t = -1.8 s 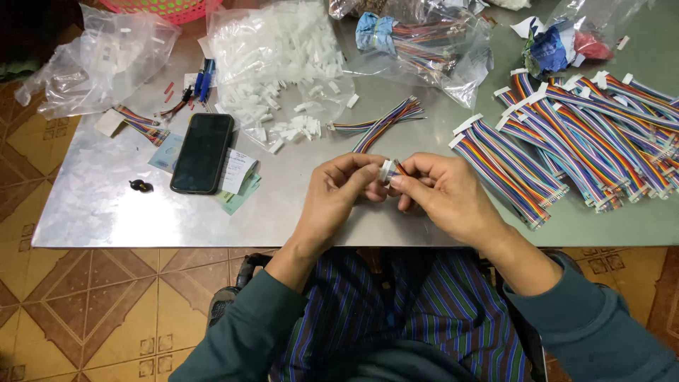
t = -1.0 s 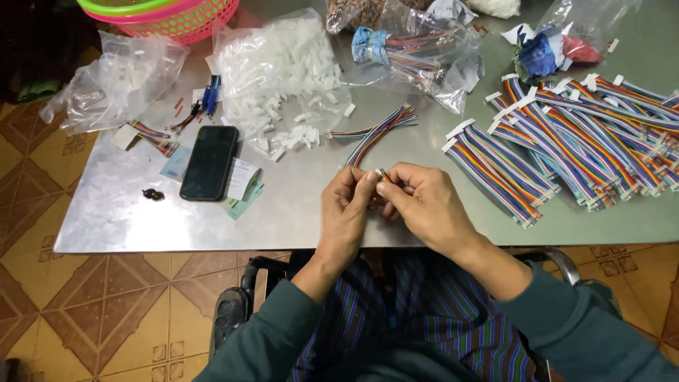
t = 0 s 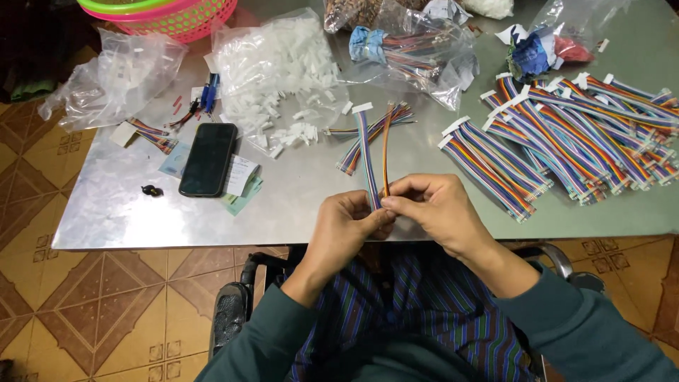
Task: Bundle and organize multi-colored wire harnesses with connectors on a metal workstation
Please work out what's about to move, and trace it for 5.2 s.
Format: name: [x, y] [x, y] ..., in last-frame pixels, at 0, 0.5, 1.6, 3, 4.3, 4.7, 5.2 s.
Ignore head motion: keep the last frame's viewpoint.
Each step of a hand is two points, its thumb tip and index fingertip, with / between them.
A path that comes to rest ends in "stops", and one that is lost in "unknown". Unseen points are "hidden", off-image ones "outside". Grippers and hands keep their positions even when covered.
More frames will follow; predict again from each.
rainbow ribbon cable with white connector: [375, 164] [401, 201] [384, 215] [400, 223] [380, 189] [381, 188] [453, 147]
left hand: [394, 212]/[387, 216] [423, 249]/[413, 252] [378, 175]/[379, 177] [371, 174]/[378, 171] [378, 181]/[376, 168] [382, 184]/[381, 172] [349, 171]/[345, 145]
right hand: [383, 202]/[381, 196] [396, 172]/[399, 169] [383, 184]/[381, 184] [389, 182]/[389, 186] [392, 175]/[384, 186] [390, 180]/[384, 190] [442, 149]/[443, 139]

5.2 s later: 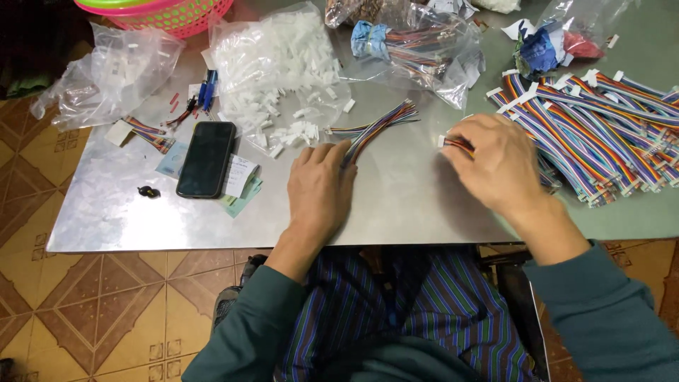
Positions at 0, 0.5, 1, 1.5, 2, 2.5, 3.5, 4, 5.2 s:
rainbow ribbon cable with white connector: [467, 149] [514, 200] stops
rainbow ribbon cable: [371, 129] [368, 125] [393, 135] [396, 148] [403, 149] [428, 182] [421, 227] [410, 201] [432, 196]
left hand: [352, 170]/[348, 143] [367, 178]/[365, 174] [389, 189]/[390, 194] [393, 193]/[392, 198] [396, 201]/[392, 204] [424, 231]/[419, 231] [395, 178]/[391, 182] [386, 168]/[385, 176] [326, 162]/[324, 133]
right hand: [449, 148]/[451, 137] [407, 173]/[402, 160] [383, 188]/[384, 186] [390, 177]/[392, 176] [387, 187]/[393, 189] [418, 149]/[427, 154] [385, 193]/[390, 198] [392, 182]/[392, 186] [401, 171]/[405, 173]

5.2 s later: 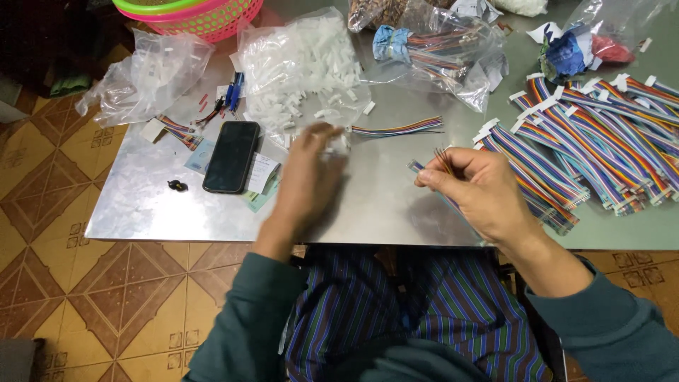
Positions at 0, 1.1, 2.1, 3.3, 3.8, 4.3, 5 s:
rainbow ribbon cable: [448, 198] [433, 168] [426, 169] stops
left hand: [344, 162]/[344, 135] [404, 182]/[401, 167] [400, 158]/[406, 147] [403, 173]/[407, 153] [401, 172]/[408, 153] [401, 170]/[407, 151] [399, 160]/[404, 158]
right hand: [417, 173]/[422, 175] [420, 174]/[425, 177] [418, 176]/[420, 179] [424, 174]/[426, 182] [420, 174]/[419, 181] [416, 178]/[414, 181] [415, 173]/[409, 181]

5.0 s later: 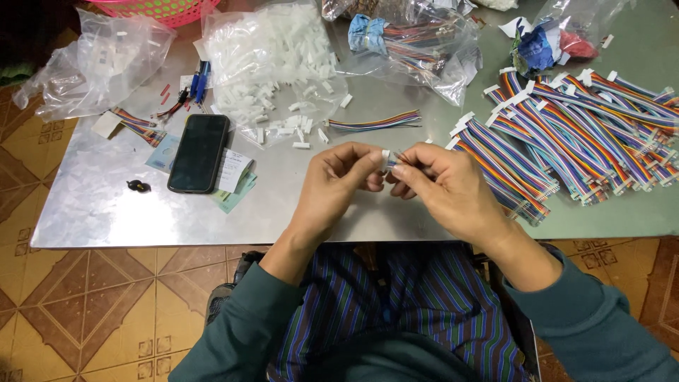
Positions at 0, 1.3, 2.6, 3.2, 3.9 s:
rainbow ribbon cable: [405, 163] [388, 145] [379, 140] [376, 140] [381, 146]
small white plastic connector: [385, 158] [374, 86] [381, 74] [367, 77] [380, 85]
left hand: [379, 155]/[384, 153] [416, 198]/[407, 202] [405, 190]/[392, 195] [402, 190]/[393, 191] [403, 202]/[395, 201]
right hand: [395, 169]/[389, 177] [399, 169]/[403, 167] [389, 176]/[399, 176] [391, 180]/[395, 174] [387, 172]/[394, 169]

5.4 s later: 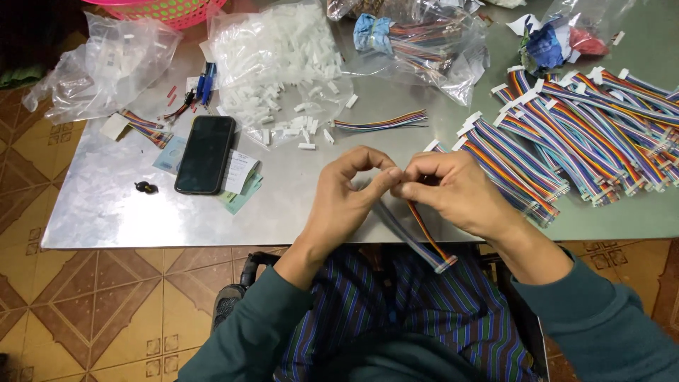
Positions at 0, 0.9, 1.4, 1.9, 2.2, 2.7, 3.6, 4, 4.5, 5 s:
rainbow ribbon cable: [411, 229] [433, 216] [437, 222] [435, 224] [436, 224] [440, 224] [431, 215] [427, 205] [428, 207] [421, 197]
small white plastic connector: hidden [382, 178] [389, 164] [389, 164] [388, 164] [395, 161] [391, 159] stops
left hand: [403, 171]/[396, 172] [388, 175]/[389, 169] [384, 161]/[389, 155] [383, 161]/[390, 156] [384, 161]/[390, 156] [394, 169]/[394, 153] [390, 167]/[388, 151] [387, 163]/[384, 148] [388, 168]/[387, 153] [389, 168]/[389, 153]
right hand: [394, 192]/[404, 198] [408, 162]/[410, 167] [400, 168]/[404, 172] [402, 167]/[404, 172] [403, 167]/[403, 171] [406, 163]/[410, 170] [405, 159]/[397, 170] [405, 166]/[403, 165] [402, 168]/[400, 169] [400, 162]/[395, 165]

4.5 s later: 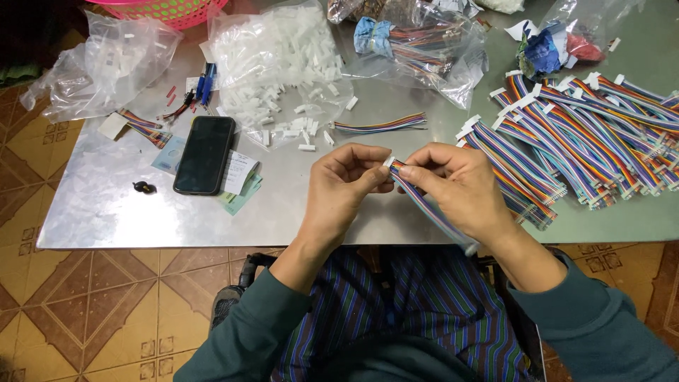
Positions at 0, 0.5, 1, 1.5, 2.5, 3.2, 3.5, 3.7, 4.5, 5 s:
rainbow ribbon cable: [429, 208] [422, 198] [407, 193] [403, 179] [443, 186] [526, 151] stops
rainbow ribbon cable: [380, 126] [380, 126] [380, 126] [380, 126] [380, 126] [378, 125] [376, 135] [388, 123] [422, 131] [401, 127]
small white plastic connector: [388, 161] [389, 162] [390, 167] [387, 167] [395, 162] [453, 116] stops
left hand: [388, 170]/[387, 155] [390, 170]/[389, 155] [389, 173]/[389, 158] [385, 170]/[383, 156] [383, 160]/[386, 171] [357, 157]/[333, 125] [346, 152]/[346, 150] [364, 164]/[362, 159] [409, 185]/[400, 189] [399, 181]/[396, 183]
right hand: [402, 170]/[400, 171] [400, 164]/[395, 167] [396, 169]/[390, 172] [399, 171]/[392, 175] [416, 167]/[417, 171] [395, 121]/[391, 122] [401, 131]/[405, 127] [408, 170]/[422, 170] [409, 166]/[409, 174] [415, 168]/[412, 175]

